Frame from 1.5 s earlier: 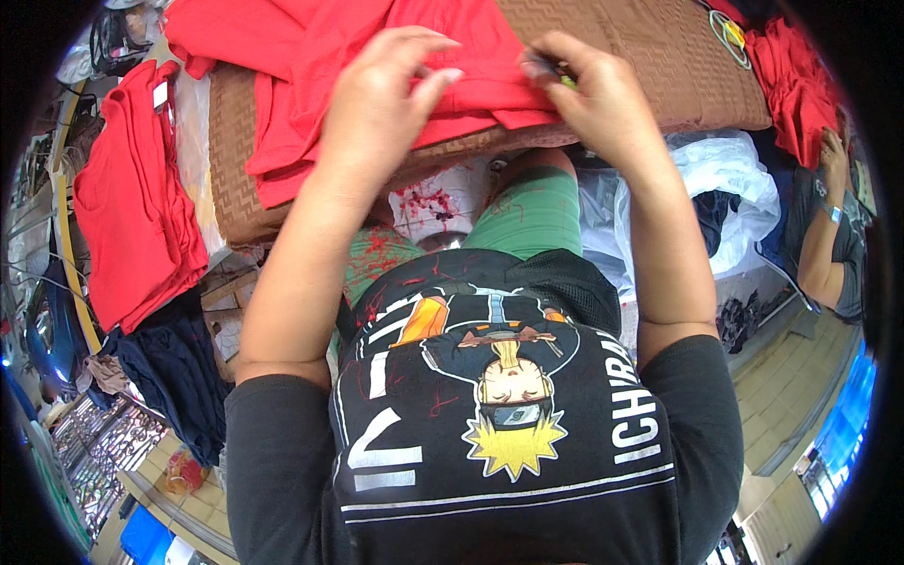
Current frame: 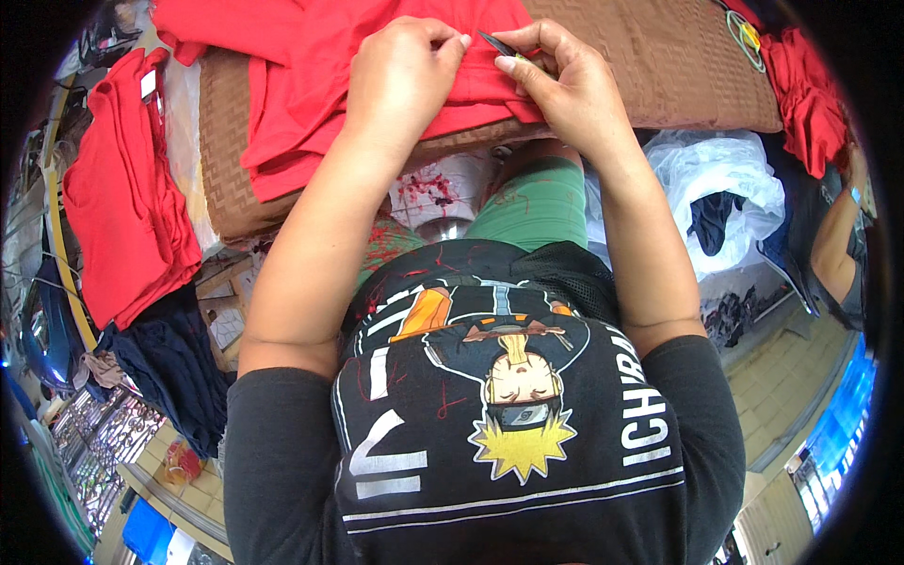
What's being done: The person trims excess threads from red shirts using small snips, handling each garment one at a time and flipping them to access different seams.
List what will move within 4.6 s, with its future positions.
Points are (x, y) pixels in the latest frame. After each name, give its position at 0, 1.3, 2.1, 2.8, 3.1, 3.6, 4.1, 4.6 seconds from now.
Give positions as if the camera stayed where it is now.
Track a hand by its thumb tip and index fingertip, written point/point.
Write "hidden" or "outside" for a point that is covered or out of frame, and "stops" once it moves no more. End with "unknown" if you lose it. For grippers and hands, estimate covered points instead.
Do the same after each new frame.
red shirt: (360, 59) (352, 63) (353, 61) (363, 57) (369, 56) (362, 65) (439, 26) (419, 46)
small thread snips: (511, 52) (505, 77) (504, 72) (504, 60) (510, 26) (515, 26) (800, 68) (648, 86)
left hand: (472, 43)/(446, 37) (452, 38)/(447, 44) (435, 23)/(447, 33) (383, 52)/(383, 27) (478, 150)/(480, 115) (461, 226)/(435, 216) (314, 121)/(279, 62) (324, 149)/(321, 126)
right hand: (500, 63)/(500, 48) (508, 84)/(504, 65) (504, 81)/(497, 59) (475, 61)/(479, 22) (481, 41)/(488, 27) (482, 40)/(490, 29) (768, 38)/(772, 29) (587, 84)/(604, 33)

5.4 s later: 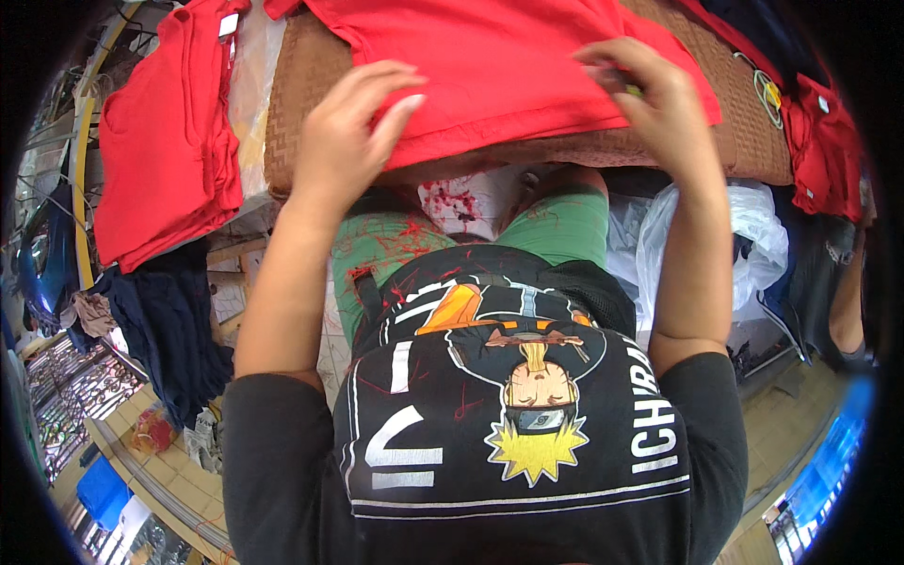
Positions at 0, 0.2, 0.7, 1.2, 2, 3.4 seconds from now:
small thread snips: (616, 79) (553, 82) (554, 78) (553, 79) (523, 112) (513, 117)
left hand: (413, 104)/(402, 91) (433, 98)/(422, 85) (483, 147)/(481, 119) (488, 127)/(479, 115) (477, 109)/(476, 108) (478, 110)/(476, 113)
right hand: (595, 77)/(588, 59) (529, 76)/(529, 65) (529, 78)/(532, 67) (527, 83)/(531, 69) (515, 121)/(511, 107) (505, 126)/(501, 110)

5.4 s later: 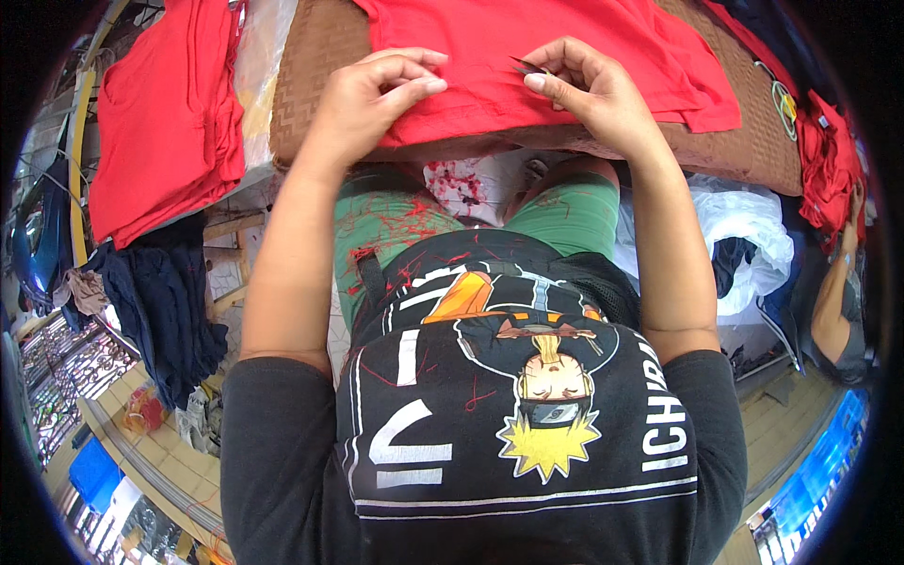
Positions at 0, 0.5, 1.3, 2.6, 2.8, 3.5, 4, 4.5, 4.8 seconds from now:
small thread snips: (537, 69) (538, 69) (539, 71) (475, 88) (470, 87) (517, 78) (521, 76) (511, 100) (508, 108)
left hand: (433, 88)/(430, 84) (442, 95)/(441, 96) (459, 84)/(449, 67) (431, 89)/(430, 84) (431, 89)/(433, 85) (449, 153)/(433, 133) (440, 114)/(435, 99) (459, 113)/(452, 100) (452, 96)/(446, 89)
right hand: (526, 83)/(525, 68) (527, 81)/(523, 63) (531, 85)/(528, 68) (480, 97)/(474, 80) (477, 96)/(474, 79) (510, 86)/(506, 59) (515, 87)/(516, 66) (509, 108)/(506, 89) (507, 116)/(501, 98)

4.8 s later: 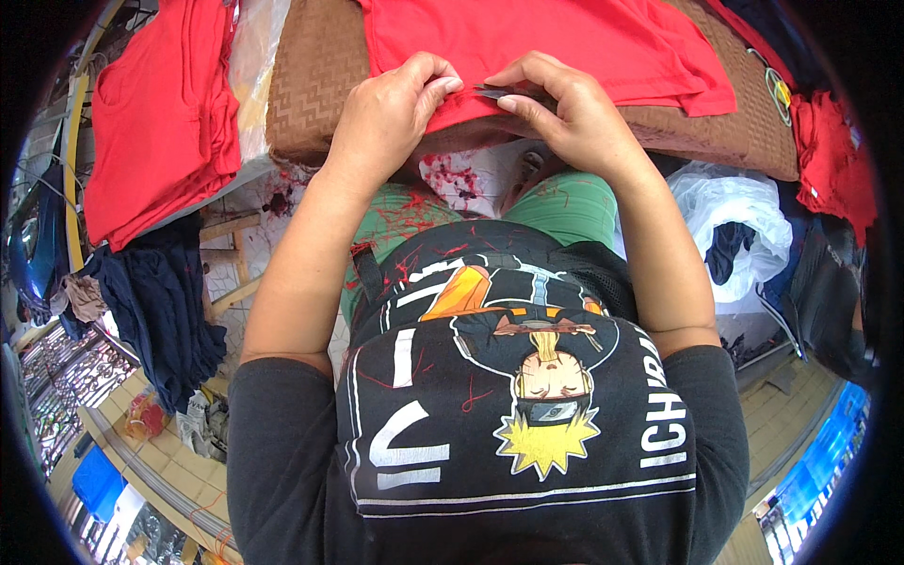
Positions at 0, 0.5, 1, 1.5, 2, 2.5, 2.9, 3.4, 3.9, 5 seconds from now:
red shirt: (516, 42) (512, 39) (504, 41) (501, 41) (496, 41) (498, 24) stops
small thread snips: (506, 93) (514, 66) (491, 82) (497, 82) (447, 100) (428, 91) (459, 85) (535, 94) hidden (731, 302)
left hand: (449, 83)/(443, 77) (308, 170)/(290, 166) (379, 121)/(368, 108) (334, 164)/(321, 148) (371, 142)/(364, 132) (349, 145)/(325, 145) (380, 136)/(359, 115) (318, 229)/(302, 221) (286, 326)/(269, 322) (275, 218)/(265, 219)
right hand: (505, 101)/(498, 84) (507, 76)/(504, 56) (484, 95)/(481, 74) (488, 91)/(485, 69) (457, 109)/(443, 87) (437, 101)/(427, 81) (456, 100)/(454, 74) (528, 106)/(525, 78) (652, 547)/(616, 552) (663, 355)/(653, 308)

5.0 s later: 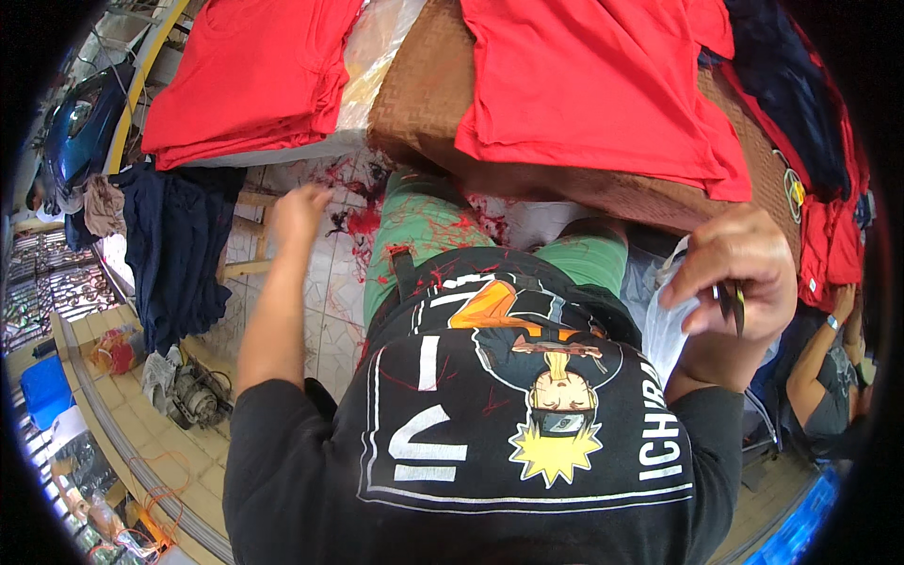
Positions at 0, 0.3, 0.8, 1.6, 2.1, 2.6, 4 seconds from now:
red shirt: (593, 78) (593, 78) (593, 78) (593, 78) (597, 88) (598, 74) (592, 109)
small thread snips: (730, 299) (686, 198) (683, 202) (668, 173) (650, 159) (664, 150) (578, 129)
left hand: (328, 194)/(318, 193) (257, 377)/(246, 377) (352, 162)/(336, 158) (317, 203)/(304, 191) (467, 86)/(476, 68) (438, 36)/(436, 24) (525, 159)/(526, 149)
right hand: (680, 341)/(677, 300) (648, 230)/(643, 205) (655, 221)/(647, 202) (650, 176)/(634, 153) (638, 156)/(645, 125) (650, 145)/(654, 124) (567, 135)/(567, 115)

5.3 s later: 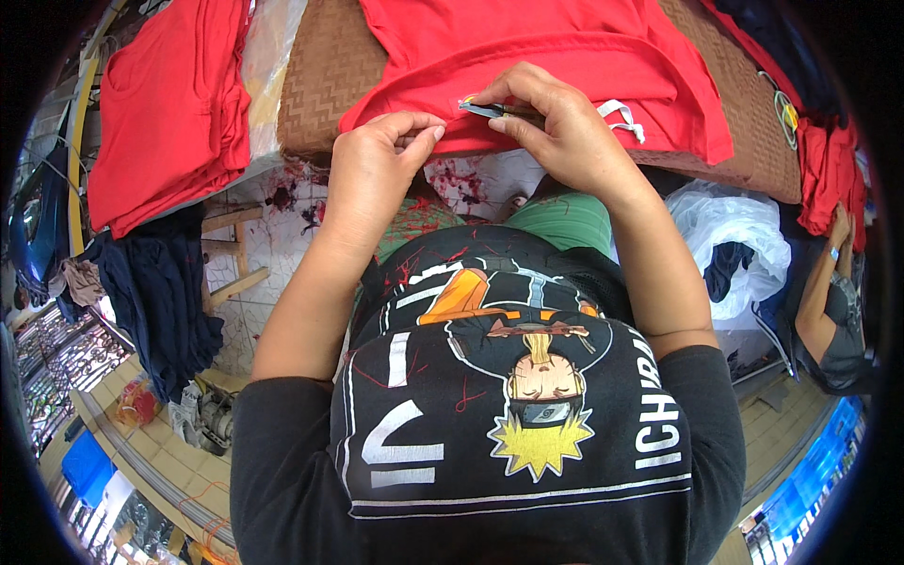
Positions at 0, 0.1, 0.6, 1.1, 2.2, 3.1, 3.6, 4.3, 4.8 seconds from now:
red shirt: (530, 56) (530, 56) (529, 54) (527, 54) outside outside (391, 17) (386, 38) (383, 42)
small thread snips: (497, 110) (496, 108) (493, 105) (488, 111) (734, 100) outside (628, 80) (595, 93) (627, 88)
left hand: (444, 135)/(434, 120) (449, 128)/(436, 112) (437, 110)/(436, 101) (431, 101)/(434, 95) (199, 38)/(210, 24) (337, 78)/(329, 56) (279, 147)/(278, 135) (513, 96)/(509, 84) (500, 103)/(501, 77)
right hand: (499, 119)/(486, 97) (499, 117)/(486, 95) (498, 115)/(485, 94) (492, 118)/(474, 94) (705, 67)/(717, 48) outside (600, 67)/(602, 58) (572, 94)/(574, 79) (616, 97)/(625, 71)

